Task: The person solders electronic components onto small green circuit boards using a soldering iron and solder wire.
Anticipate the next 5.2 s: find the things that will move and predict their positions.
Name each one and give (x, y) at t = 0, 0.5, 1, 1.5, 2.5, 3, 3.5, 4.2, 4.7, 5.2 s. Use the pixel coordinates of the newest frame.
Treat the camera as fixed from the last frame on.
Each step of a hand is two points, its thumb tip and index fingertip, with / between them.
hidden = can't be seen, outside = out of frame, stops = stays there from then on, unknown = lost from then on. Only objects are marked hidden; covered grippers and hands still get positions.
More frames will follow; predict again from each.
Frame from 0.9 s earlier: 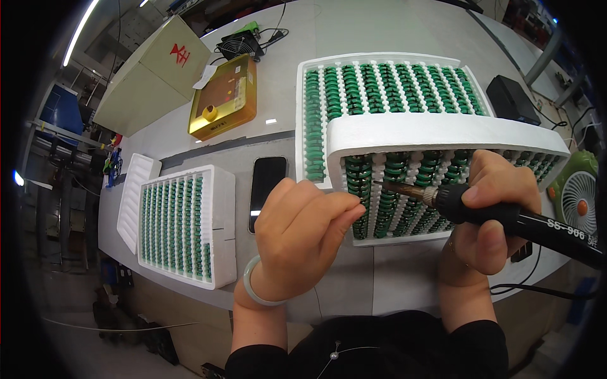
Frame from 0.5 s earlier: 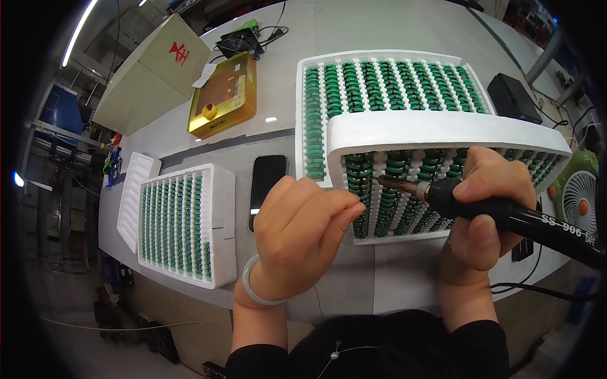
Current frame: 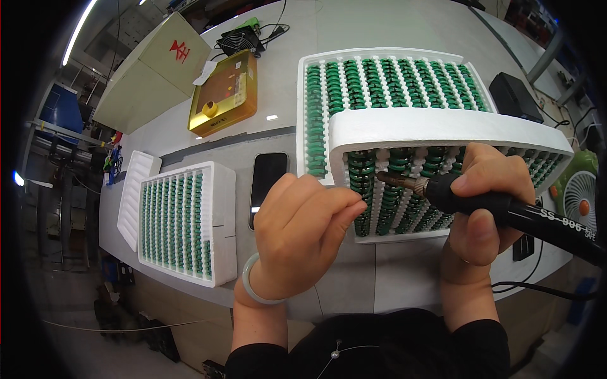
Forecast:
black soldering iron: (476, 199) (475, 197) (475, 198) (505, 239) (473, 217) (462, 213) (462, 212) (483, 229) (450, 229) (439, 226)
thin solder wire: (367, 193) (367, 192) (365, 193) (343, 214) (364, 199) (363, 200) (364, 200) (351, 203) stops
left hand: (354, 202)/(346, 199) (353, 201)/(348, 198) (351, 202)/(345, 197) (331, 225)/(318, 223) (356, 209)/(345, 210) (355, 210)/(344, 212) (356, 208)/(345, 210) (338, 211)/(329, 213) stops
right hand: (469, 235)/(461, 183) (472, 234)/(462, 181) (477, 224)/(468, 178) (505, 278)/(503, 222) (475, 245)/(474, 203) (462, 252)/(456, 200) (469, 254)/(462, 197) (488, 270)/(485, 217) (441, 277)/(453, 218) (427, 279)/(443, 214)

